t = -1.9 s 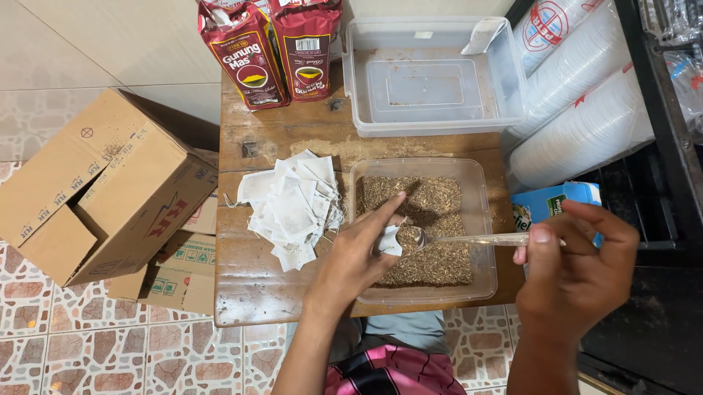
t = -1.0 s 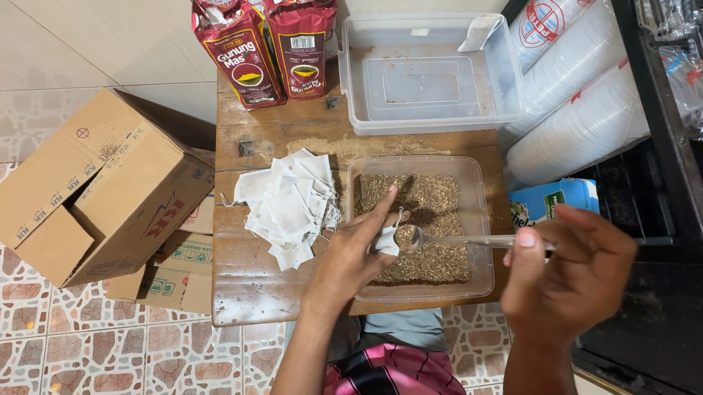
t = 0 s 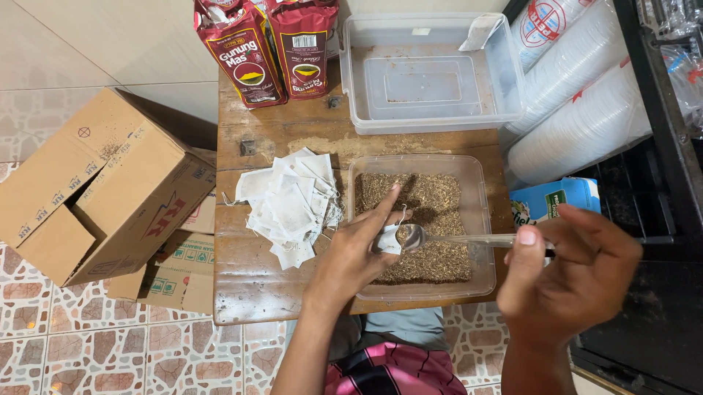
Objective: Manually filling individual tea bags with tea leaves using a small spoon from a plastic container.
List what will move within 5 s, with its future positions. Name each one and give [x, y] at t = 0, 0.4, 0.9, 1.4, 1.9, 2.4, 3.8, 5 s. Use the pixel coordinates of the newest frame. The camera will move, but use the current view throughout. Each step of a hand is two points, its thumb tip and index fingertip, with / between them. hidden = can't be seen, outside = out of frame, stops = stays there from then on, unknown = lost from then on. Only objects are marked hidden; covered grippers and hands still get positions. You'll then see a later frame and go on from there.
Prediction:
metal spoon: [470, 239] [464, 240] [496, 238] [489, 209] [450, 238] [460, 258] stops
white tea bag: [389, 239] [390, 238] [390, 242] [383, 237] [381, 236] [380, 240] [393, 229] [437, 221]
left hand: [398, 256]/[395, 192] [400, 256]/[396, 191] [401, 255]/[396, 193] [399, 252]/[381, 189] [392, 250]/[373, 187] [393, 247]/[374, 188] [404, 238]/[389, 188] [401, 230]/[401, 222]
right hand: [521, 226]/[560, 215] [519, 236]/[530, 235] [586, 261]/[603, 270] [514, 222]/[544, 198] [484, 243]/[487, 215] [503, 250]/[502, 219] [401, 248]/[406, 252] [449, 240]/[460, 247]

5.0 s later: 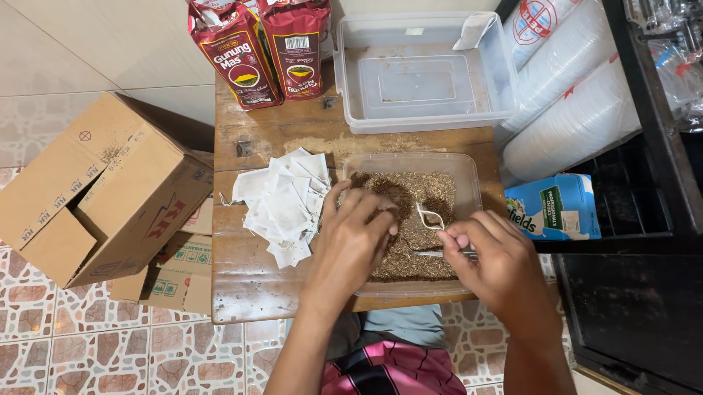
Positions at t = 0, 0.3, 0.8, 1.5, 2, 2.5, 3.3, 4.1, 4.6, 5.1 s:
metal spoon: [439, 253] [439, 253] [439, 253] [439, 253] [439, 253] [439, 251] [453, 224] [430, 225] [444, 226] [452, 220]
white tea bag: [431, 219] [427, 221] [421, 224] [422, 220] [398, 230] [378, 215] [369, 214] [358, 213] [358, 210] [367, 214]
left hand: [396, 229]/[396, 220] [382, 227]/[400, 205] [410, 232]/[414, 219] [429, 262]/[410, 188] [400, 242]/[400, 219] [382, 222]/[381, 195] [374, 221]/[370, 189] [367, 218]/[360, 184] [362, 223]/[359, 184] [368, 223]/[367, 190]
right hand: [443, 238]/[454, 245] [441, 240]/[449, 244] [437, 239]/[441, 234] [433, 237]/[432, 238] [430, 247]/[437, 244] [472, 259]/[477, 261] [452, 230]/[457, 205] [450, 251]/[437, 241] [465, 239]/[455, 232] [479, 232]/[470, 230]

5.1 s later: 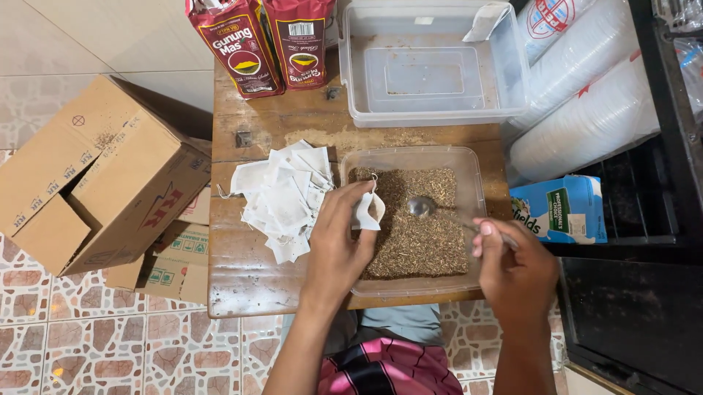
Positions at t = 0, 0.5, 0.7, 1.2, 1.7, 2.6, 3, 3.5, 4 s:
metal spoon: [461, 222] [448, 247] [500, 244] [503, 240] [473, 255] [514, 258] [459, 259] [509, 248] [475, 245]
white tea bag: [370, 211] [373, 214] [379, 218] [398, 225] [408, 235] [400, 233] [386, 225] [390, 226] [396, 229]
left hand: [370, 220]/[371, 186] [368, 221]/[376, 187] [372, 225]/[382, 191] [387, 236]/[402, 202] [397, 252]/[416, 209] [391, 237]/[408, 207] [382, 229]/[391, 197] [368, 234]/[395, 202] [375, 235]/[400, 208]
right hand: [484, 232]/[475, 230] [482, 245]/[466, 248] [539, 240]/[523, 242] [557, 227]/[530, 238] [486, 243]/[482, 248] [569, 255]/[541, 260] [488, 252]/[471, 256] [568, 238]/[542, 253] [515, 241]/[497, 246]

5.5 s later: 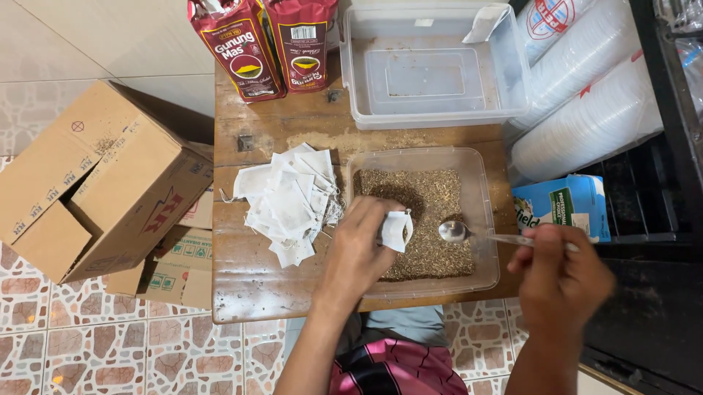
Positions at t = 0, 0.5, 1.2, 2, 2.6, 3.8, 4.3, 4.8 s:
metal spoon: [503, 237] [466, 260] [478, 256] [513, 251] [466, 242] [487, 262] [520, 256] [478, 256]
white tea bag: [397, 230] [393, 228] [396, 230] [395, 230] [394, 230] [397, 228] [397, 228] [389, 217]
left hand: [392, 228]/[401, 210] [379, 233]/[398, 207] [390, 232]/[402, 210] [378, 239]/[400, 209] [387, 232]/[400, 209] [380, 235]/[403, 210] [389, 233]/[402, 207] [417, 216]/[394, 199]
right hand: [544, 229]/[525, 236] [506, 249]/[488, 253] [526, 258]/[504, 261] [561, 242]/[535, 249] [495, 240]/[479, 240] [532, 262]/[515, 268] [576, 248]/[548, 255] [515, 259]/[509, 261]

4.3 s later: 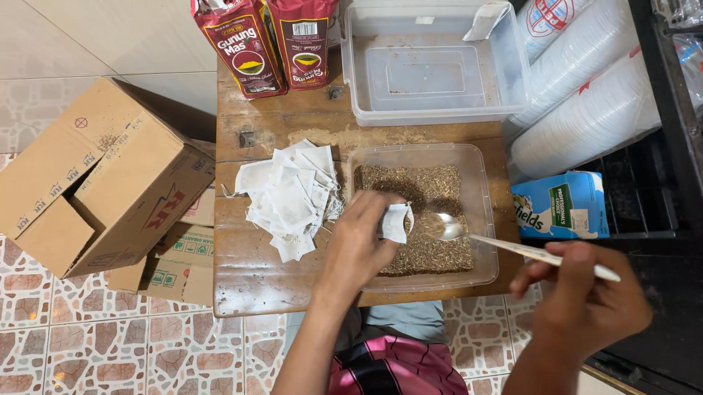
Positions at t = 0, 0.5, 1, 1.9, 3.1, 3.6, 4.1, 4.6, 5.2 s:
metal spoon: [518, 249] [477, 251] [453, 253] stops
white tea bag: [397, 223] [389, 211] [405, 215] [433, 223] [434, 223] [435, 223] [432, 223] [437, 220] [441, 221]
left hand: [389, 228]/[402, 202] [417, 210]/[394, 194] [431, 214]/[399, 187] [411, 225]/[415, 220] [415, 226]/[417, 218] [411, 224]/[420, 218] [407, 223]/[416, 217] [410, 225]/[419, 218] [428, 233]/[429, 201]
right hand: [574, 242]/[546, 250] [514, 255]/[508, 257] [470, 259]/[484, 238] [461, 219]/[454, 224] [465, 224]/[458, 221] [461, 221]/[454, 228] [465, 221]/[457, 227] [467, 220]/[460, 225] [462, 227]/[462, 225]

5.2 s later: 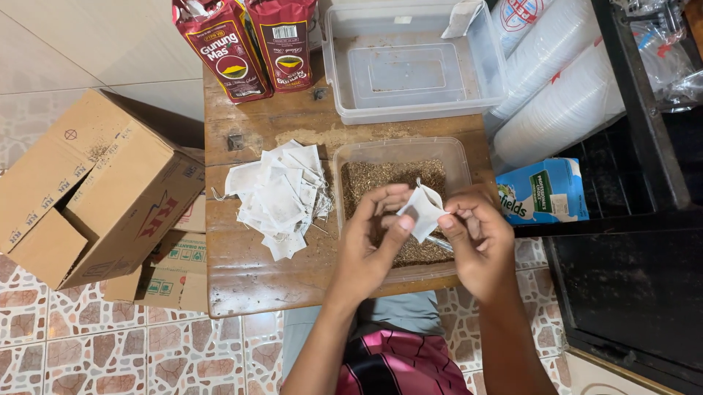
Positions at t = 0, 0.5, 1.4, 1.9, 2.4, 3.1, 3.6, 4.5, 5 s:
metal spoon: [440, 242] [440, 242] [440, 242] [440, 242] [440, 242] [440, 242] [440, 242] [436, 242] [467, 205]
white tea bag: [423, 212] [415, 224] [449, 197] [435, 200] [441, 203] [432, 203] [416, 201] [367, 197] [365, 198]
left hand: [410, 223]/[410, 193] [417, 227]/[414, 201] [363, 209]/[363, 177] [361, 215]/[376, 185] [360, 223]/[384, 190] [355, 223]/[377, 189] [411, 249]/[390, 178] [380, 203]/[366, 175] [377, 206]/[362, 175]
right hand: [444, 217]/[444, 215] [431, 231]/[429, 203] [474, 180]/[472, 179] [457, 181]/[459, 181] [451, 182]/[447, 182] [448, 195]/[451, 194] [435, 207]/[432, 206] [446, 262]/[456, 247] [488, 205]/[484, 210]

